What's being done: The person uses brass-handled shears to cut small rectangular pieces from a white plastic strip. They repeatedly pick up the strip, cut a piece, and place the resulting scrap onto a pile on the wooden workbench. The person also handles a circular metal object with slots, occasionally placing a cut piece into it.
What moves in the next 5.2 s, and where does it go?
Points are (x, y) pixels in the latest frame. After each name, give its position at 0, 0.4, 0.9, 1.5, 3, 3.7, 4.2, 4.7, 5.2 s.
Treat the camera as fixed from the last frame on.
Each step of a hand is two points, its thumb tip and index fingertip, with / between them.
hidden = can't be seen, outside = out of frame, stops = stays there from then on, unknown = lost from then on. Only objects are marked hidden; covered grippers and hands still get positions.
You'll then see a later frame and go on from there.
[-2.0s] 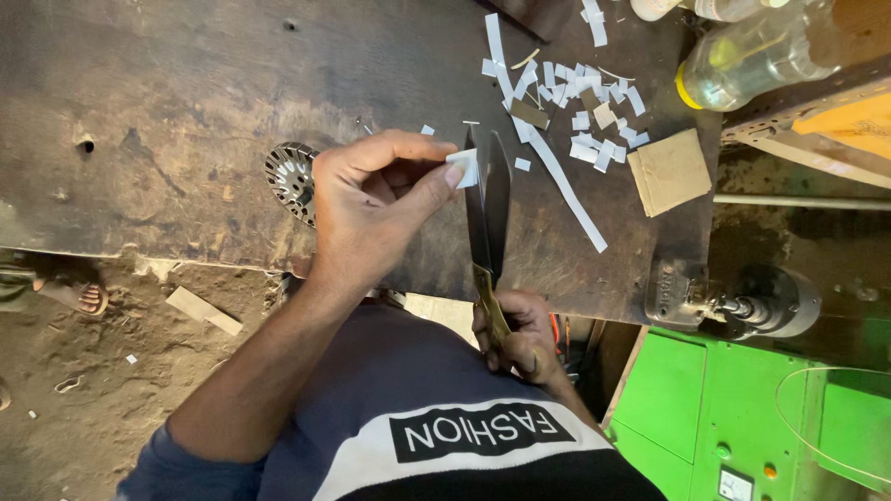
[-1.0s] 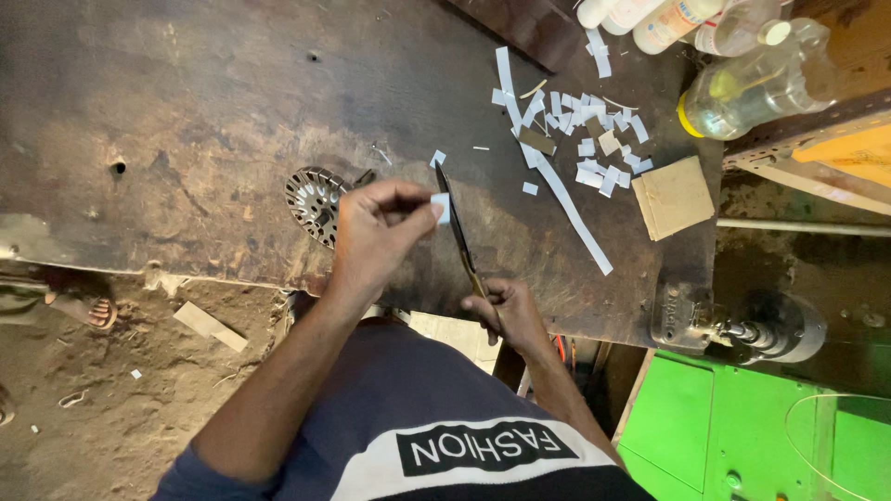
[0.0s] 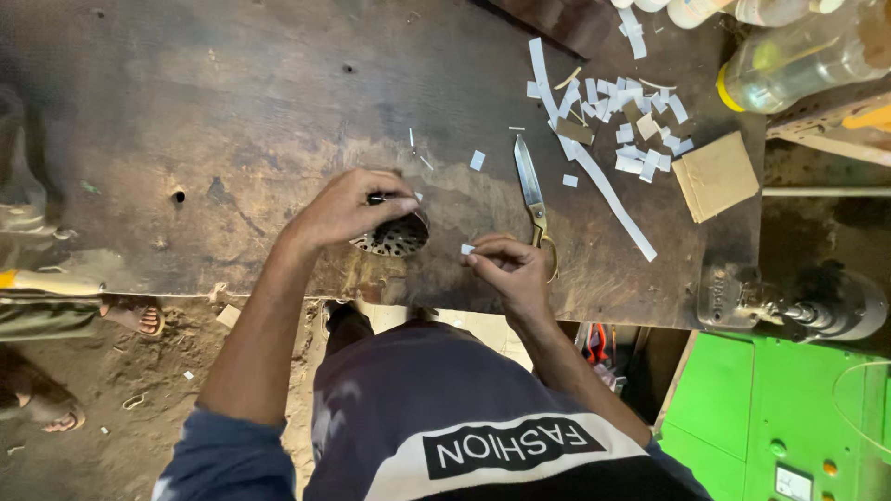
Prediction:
slotted round metal stator with shaft: (391, 227) (356, 231) (376, 219) (394, 207) (435, 202) (433, 192) (415, 202) (414, 200) (416, 194)
small white plastic rectangle: (418, 196) (340, 197) hidden hidden (412, 177) (401, 155) (388, 162) stops
small white plastic rectangle: (468, 250) (374, 227) (368, 220) hidden hidden hidden hidden hidden hidden
left hand: (411, 205)/(408, 201) (343, 214)/(346, 209) (378, 221)/(356, 217) (376, 213)/(364, 208) (407, 195)/(407, 183) (410, 193)/(399, 162) (401, 199)/(382, 177) stops
right hand: (472, 262)/(471, 254) (384, 235)/(382, 230) (417, 221)/(413, 213) (656, 183)/(654, 180) (702, 149)/(710, 139) (657, 204)/(663, 200) (656, 211)/(652, 204) (717, 150)/(730, 139) (665, 113)/(674, 107)

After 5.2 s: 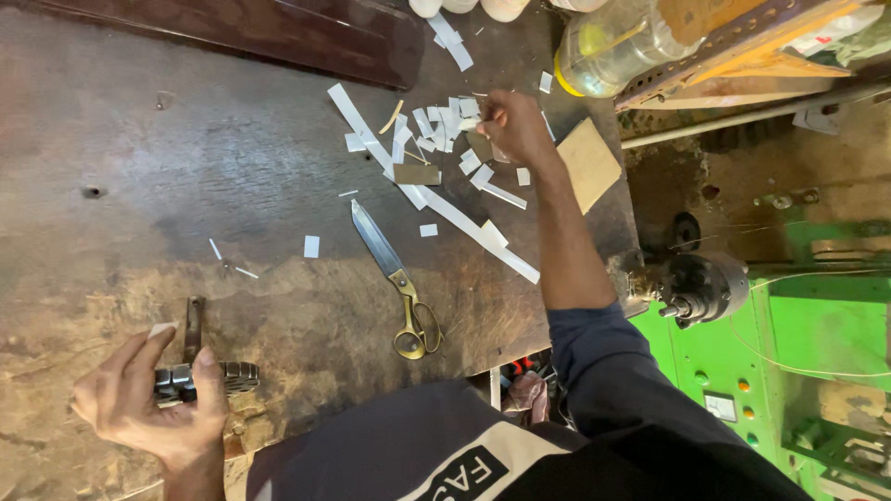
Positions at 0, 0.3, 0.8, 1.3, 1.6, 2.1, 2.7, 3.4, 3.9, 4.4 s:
small white plastic rectangle: (163, 330) (157, 329) (160, 331) (158, 331) (157, 332) (157, 336) (159, 334) (156, 341) (139, 363) (148, 395)
left hand: (198, 368)/(168, 348) (196, 362)/(164, 343) (197, 365)/(161, 348) (195, 369)/(165, 348) (193, 371)/(162, 349) (198, 365)/(159, 348) (197, 361)/(161, 344) (203, 365)/(164, 350) (166, 380)/(143, 365) (172, 414)/(151, 402)
right hand: (481, 127)/(487, 118) (536, 100)/(532, 83) (476, 112)/(477, 102) (525, 115)/(524, 95) (487, 127)/(487, 113) (485, 138)/(482, 131) (464, 107)/(464, 91) (457, 113)/(458, 95) (492, 138)/(488, 127) (511, 116)/(521, 97)

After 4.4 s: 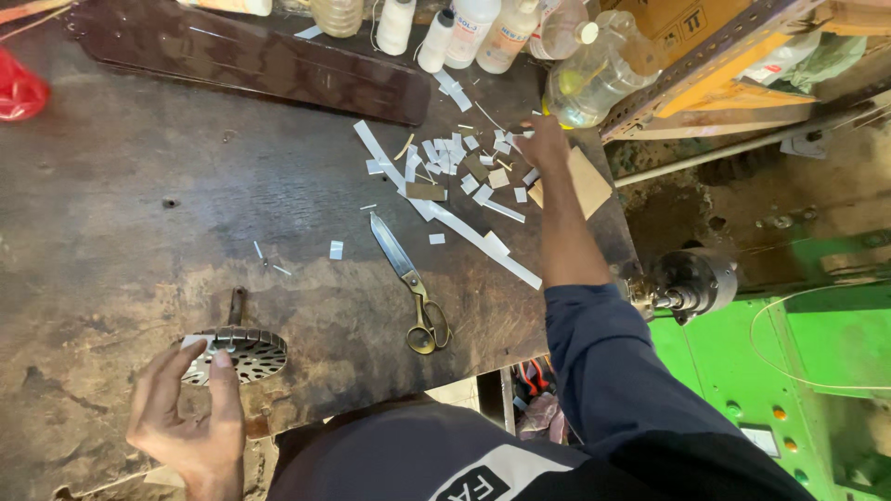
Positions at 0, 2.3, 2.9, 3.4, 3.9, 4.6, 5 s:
small white plastic rectangle: (198, 342) hidden hidden (183, 408) (178, 412) (184, 416) (202, 406)
clear bottle with red and white label: (558, 29) outside (548, 26) stops
right hand: (514, 141)/(522, 124) (572, 27)/(576, 13) (549, 49)/(561, 30) (498, 151)/(491, 144) (474, 174)/(475, 166) (486, 122)/(491, 114) (491, 104)/(499, 107)

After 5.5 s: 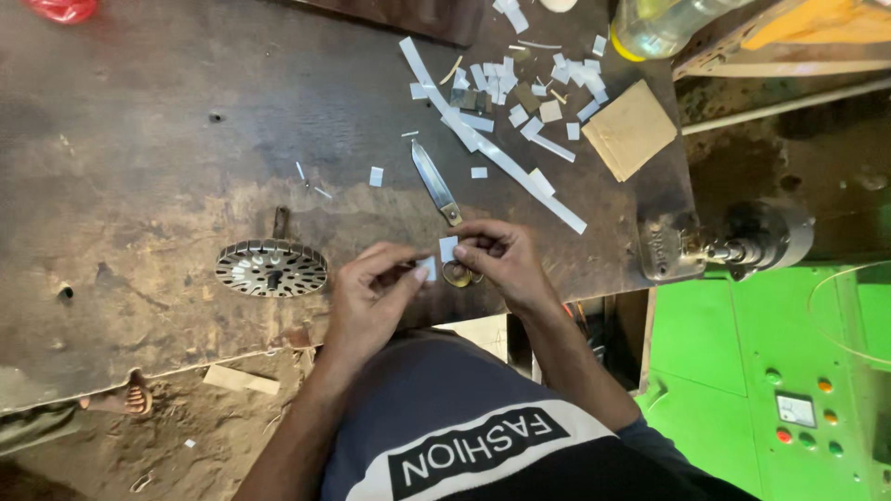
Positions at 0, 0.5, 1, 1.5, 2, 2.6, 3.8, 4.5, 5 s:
brass-handled shears: (451, 213) (451, 213) (454, 204) (478, 228) (462, 285) (444, 290) (467, 217) stops
slotted round metal stator with shaft: (271, 267) (271, 267) (271, 267) (271, 267) (271, 267) (271, 267) (271, 267) (298, 253) (288, 264)
small white plastic rectangle: (426, 269) (420, 273) (400, 273) (400, 276) (373, 246) (357, 241) (397, 288) hidden hidden
small white plastic rectangle: (448, 249) hidden hidden hidden hidden hidden hidden (386, 270) (284, 267)
left hand: (418, 273)/(426, 252) (416, 280)/(410, 257) (394, 283)/(388, 265) (395, 286)/(387, 267) (368, 254)/(357, 240) (354, 249)/(343, 241) (391, 293)/(389, 277) (314, 235)/(299, 247) (238, 253)/(251, 252)
right hand: (460, 252)/(453, 233) (455, 262)/(443, 244) (459, 270)/(455, 245) (469, 263)/(475, 268) (504, 361)/(458, 350) (470, 365)/(449, 352) (440, 282)/(432, 263) (396, 282)/(392, 268) (296, 271)/(294, 268)

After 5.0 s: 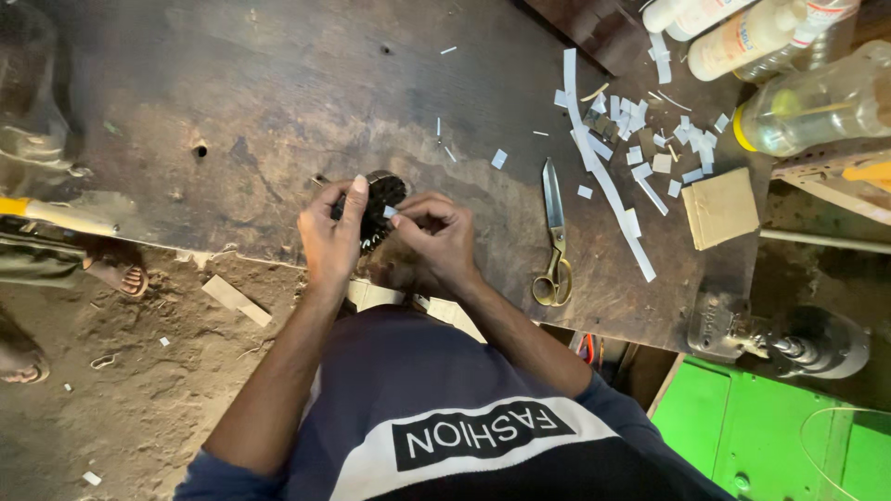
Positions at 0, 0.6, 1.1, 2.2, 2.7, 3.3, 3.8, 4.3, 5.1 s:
brass-handled shears: (557, 237) (557, 237) (557, 237) (557, 237) (557, 237) (557, 237) (540, 247) (548, 252) (517, 268)
slotted round metal stator with shaft: (370, 212) (372, 203) (343, 197) (347, 202) (372, 195) (354, 208) stops
small white plastic rectangle: hidden hidden hidden (380, 163) (406, 129) (546, 244) (525, 229) (527, 197) (517, 176)
small white plastic rectangle: (390, 213) (380, 196) hidden hidden hidden hidden hidden hidden hidden
left hand: (360, 183)/(363, 187) (385, 198)/(365, 191) (358, 188)/(350, 177) (373, 185)/(370, 170) (403, 144)/(403, 130) (536, 245)/(543, 226) (522, 232)/(524, 213) (524, 199)/(526, 179) (514, 181)/(515, 157)
right hand: (399, 221)/(398, 218) (453, 213)/(450, 206) (631, 214)/(630, 210) (660, 163)/(666, 148) (634, 163)/(643, 150) (548, 260)/(583, 231) (535, 300)/(538, 274) (564, 288)/(548, 306) (526, 326)/(520, 319)

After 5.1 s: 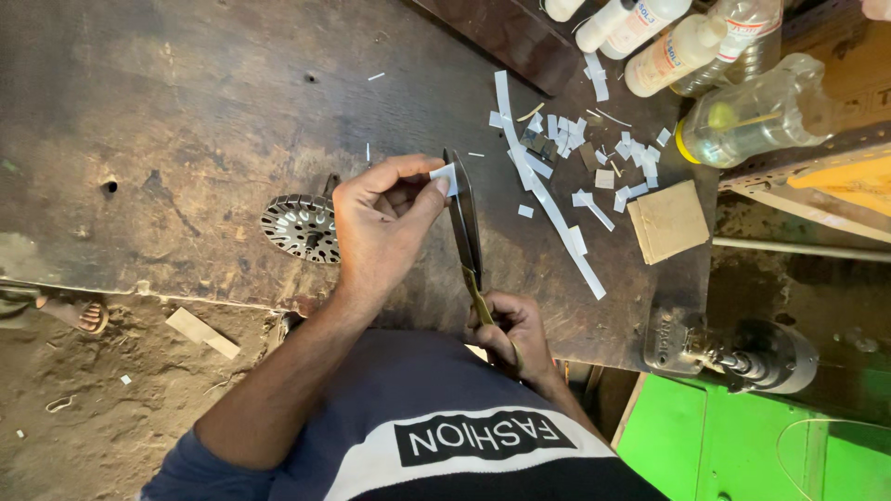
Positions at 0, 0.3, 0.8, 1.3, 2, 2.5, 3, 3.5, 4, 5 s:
brass-handled shears: (471, 274) (468, 273) (526, 214) (515, 199) (543, 189) (512, 265) (480, 275) (475, 273) (475, 273) (506, 241)
small white plastic rectangle: (444, 180) (440, 181) (467, 220) (470, 267) (479, 254) (465, 201) (465, 176) (455, 171) (453, 170) (453, 274)
left hand: (441, 185)/(440, 162) (438, 186)/(439, 166) (462, 228)/(459, 211) (466, 272)/(471, 260) (471, 259)/(475, 235) (456, 211)/(456, 182) (458, 187)/(455, 163) (450, 182)/(447, 156) (448, 184)/(443, 157) (447, 279)/(455, 258)
right hand: (476, 330)/(473, 324) (462, 331)/(478, 330) (490, 276)/(496, 262) (480, 269)/(488, 251) (527, 245)/(517, 248) (540, 334)/(497, 318) (515, 349)/(474, 327) (506, 345)/(470, 326) (499, 342)/(470, 326) (491, 286)/(493, 264)

